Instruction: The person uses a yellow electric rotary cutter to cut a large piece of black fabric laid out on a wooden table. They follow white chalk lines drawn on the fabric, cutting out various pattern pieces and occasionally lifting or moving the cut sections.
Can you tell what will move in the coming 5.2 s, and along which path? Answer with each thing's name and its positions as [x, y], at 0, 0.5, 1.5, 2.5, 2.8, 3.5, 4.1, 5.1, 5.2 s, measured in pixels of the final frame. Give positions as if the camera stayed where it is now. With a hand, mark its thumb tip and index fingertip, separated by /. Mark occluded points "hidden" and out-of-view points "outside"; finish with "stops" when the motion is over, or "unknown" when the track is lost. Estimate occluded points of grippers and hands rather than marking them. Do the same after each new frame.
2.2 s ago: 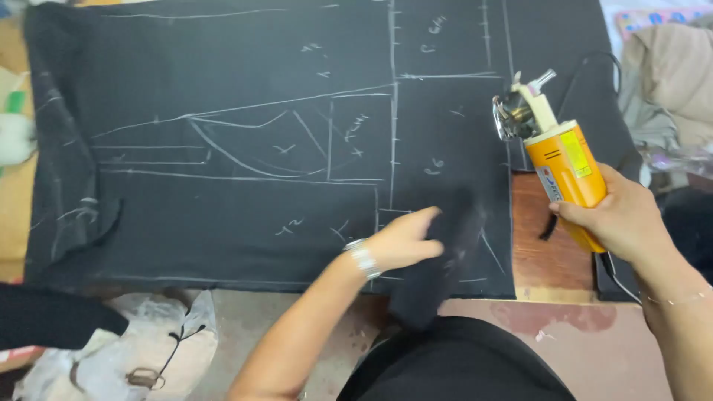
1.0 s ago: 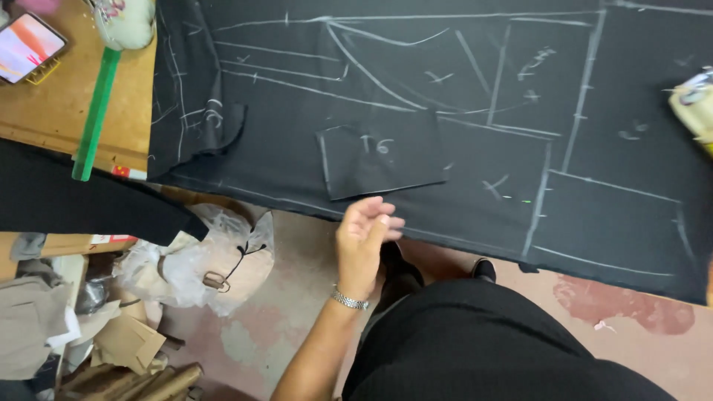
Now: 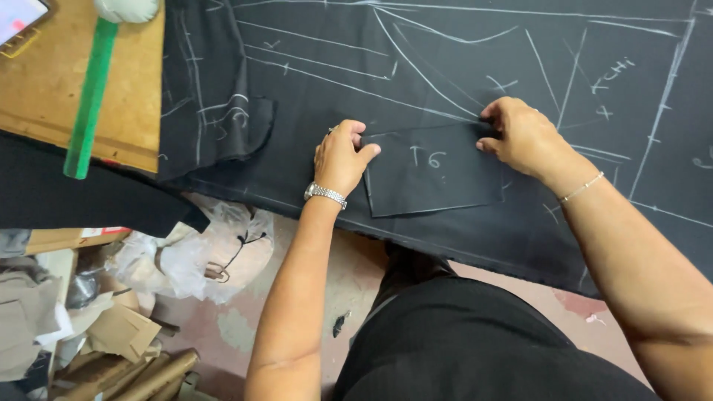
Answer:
large chalk-marked black fabric: [446, 100] [446, 100] [446, 100] [427, 87] [365, 83] [370, 22] [373, 32] [408, 82] [408, 82]
pale pincushion with pins: [126, 10] [126, 10] [126, 10] [126, 10] [126, 10] [126, 10] outside outside outside
pink tailor's chalk: hidden hidden hidden hidden hidden hidden outside [100, 13] outside
left hand: [372, 149]/[364, 131] [368, 151]/[353, 119] [335, 145]/[323, 142] [240, 40]/[194, 0] [126, 31]/outside outside outside [97, 23]/[106, 18] [75, 6]/outside
right hand: [485, 145]/[487, 121] [491, 141]/[492, 98] [432, 198]/[437, 150] [201, 125]/[211, 95] [168, 171]/[151, 156] [331, 182]/[329, 179] [351, 179]/[353, 189] [346, 225]/[338, 221] [340, 218]/[331, 214]

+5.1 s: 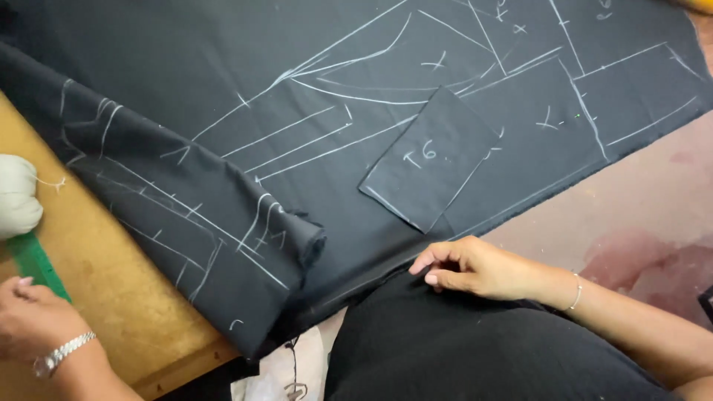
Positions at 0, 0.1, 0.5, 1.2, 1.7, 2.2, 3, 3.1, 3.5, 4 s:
small black fabric piece marked T6: [429, 158] [429, 158] [429, 158] [429, 158] [421, 166] [419, 165] [389, 144] [392, 142] [374, 158] [353, 203]
pink tailor's chalk: [25, 283] [21, 280] [475, 258] [456, 159] [523, 109] [523, 150] hidden hidden hidden [443, 165]
left hand: [25, 293]/[29, 281] [17, 302]/[20, 278] [495, 273]/[493, 264] [465, 189]/[436, 134] [463, 196]/[454, 172] [443, 184]/[442, 188] [363, 165]/[362, 164] [396, 155]/[374, 160] [371, 163]/[348, 151] [383, 215]/[379, 197]
right hand: [429, 275]/[415, 277] [426, 274]/[409, 277] [482, 263]/[473, 263] [462, 152]/[465, 160] [523, 109]/[519, 98] [525, 142]/[515, 139] [479, 146]/[479, 121] [479, 147]/[477, 119] [477, 146]/[483, 122] [455, 165]/[447, 169]

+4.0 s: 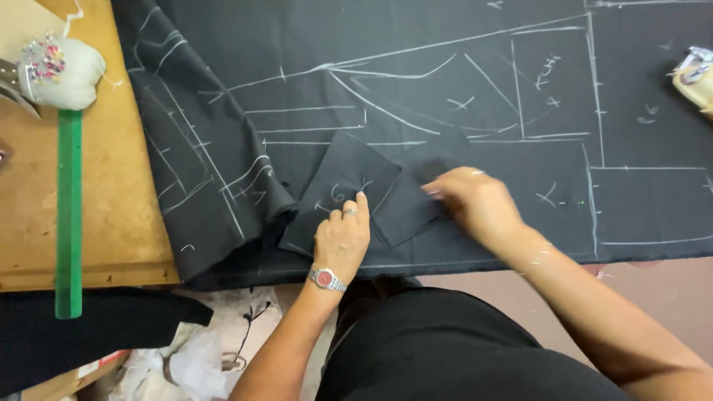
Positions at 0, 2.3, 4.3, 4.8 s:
small black fabric piece marked T6: [340, 195] outside hidden hidden
left hand: [358, 213]/[362, 196] outside unknown
right hand: [439, 193]/[431, 194] [6, 265]/[14, 217] outside/[371, 397] outside

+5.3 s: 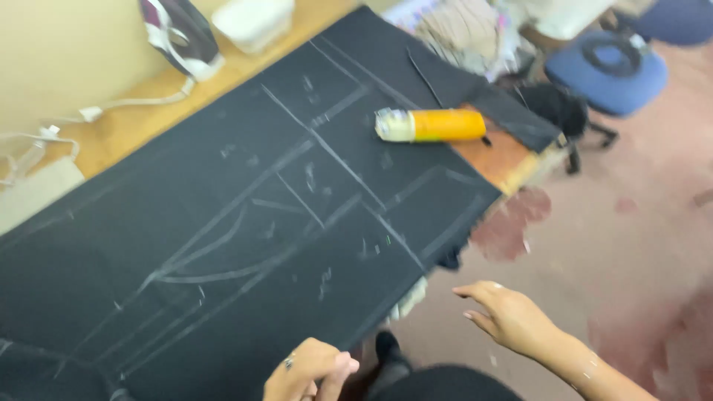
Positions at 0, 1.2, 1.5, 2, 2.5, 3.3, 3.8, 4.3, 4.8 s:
yellow electric rotary cutter: [432, 126] [425, 122] [464, 107] [528, 162] [538, 264] [507, 326] [488, 312] [490, 311] [475, 297]
large chalk-marked black fabric: [239, 234] [239, 234] [239, 234] [239, 234] [239, 234] [239, 234] [266, 284] [279, 281] [279, 281]
left hand: [350, 353]/[346, 367] [466, 311]/[464, 307] [468, 303]/[466, 299] [410, 285]/[416, 271] [400, 282]/[403, 290] [391, 283]/[396, 284] [388, 283]/[396, 281] [384, 289]/[403, 280] [385, 286]/[401, 281]
right hand: [471, 316]/[457, 293] [450, 138]/[441, 112] [479, 100]/[466, 118] [563, 170]/[530, 184] [581, 293]/[547, 278] [532, 374]/[533, 340] [505, 357]/[510, 318] [508, 356]/[508, 314] [488, 338]/[494, 302]

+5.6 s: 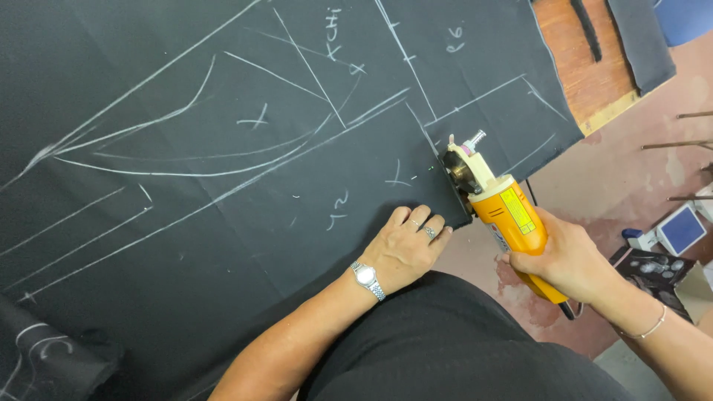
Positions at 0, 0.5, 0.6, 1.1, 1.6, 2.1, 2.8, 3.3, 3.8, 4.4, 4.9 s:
yellow electric rotary cutter: [505, 209] [485, 172] [481, 163] [468, 135] [503, 188] [616, 244] [677, 137] [652, 157] [654, 137] [638, 131] [616, 111]
left hand: [427, 229]/[446, 227] [433, 230]/[445, 228] [433, 229]/[446, 228] [434, 230]/[443, 228] [420, 225]/[427, 242] [440, 234]/[440, 244] [547, 159]/[560, 155] [550, 152]/[552, 154] [560, 153]/[569, 147] [567, 149]/[565, 150] [562, 153]/[561, 149]
right hand: [504, 253]/[514, 226] [486, 214]/[499, 189] [485, 206]/[495, 181] [470, 178]/[485, 165] [511, 236]/[511, 209] [636, 293]/[606, 252] [702, 178]/[686, 146] [674, 194]/[659, 156] [681, 171]/[670, 142] [659, 168]/[643, 127] [636, 147]/[627, 118]

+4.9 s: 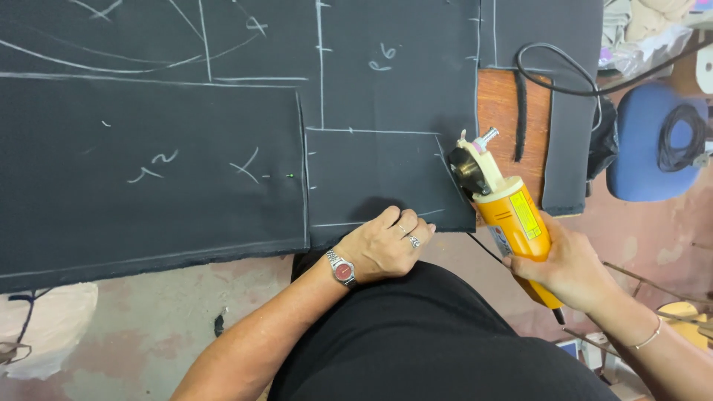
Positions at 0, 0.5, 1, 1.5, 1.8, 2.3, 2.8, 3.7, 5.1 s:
yellow electric rotary cutter: [508, 216] [502, 179] [529, 143] [521, 117] [502, 111] [465, 103] [432, 97] [478, 112] [621, 148]
left hand: [428, 228]/[430, 224] [429, 230]/[419, 234] [428, 225]/[437, 210] [429, 222]/[440, 222] [430, 227]/[441, 225] [426, 228]/[437, 226] [425, 223]/[438, 217] [456, 232]/[439, 218] [364, 154]/[354, 129]
right hand: [505, 260]/[516, 229] [501, 222]/[509, 190] [560, 186]/[539, 146] [557, 157]/[525, 111] [541, 148]/[505, 95] [501, 143]/[476, 97] [470, 135]/[438, 83] [514, 149]/[488, 100] [637, 194]/[597, 160]

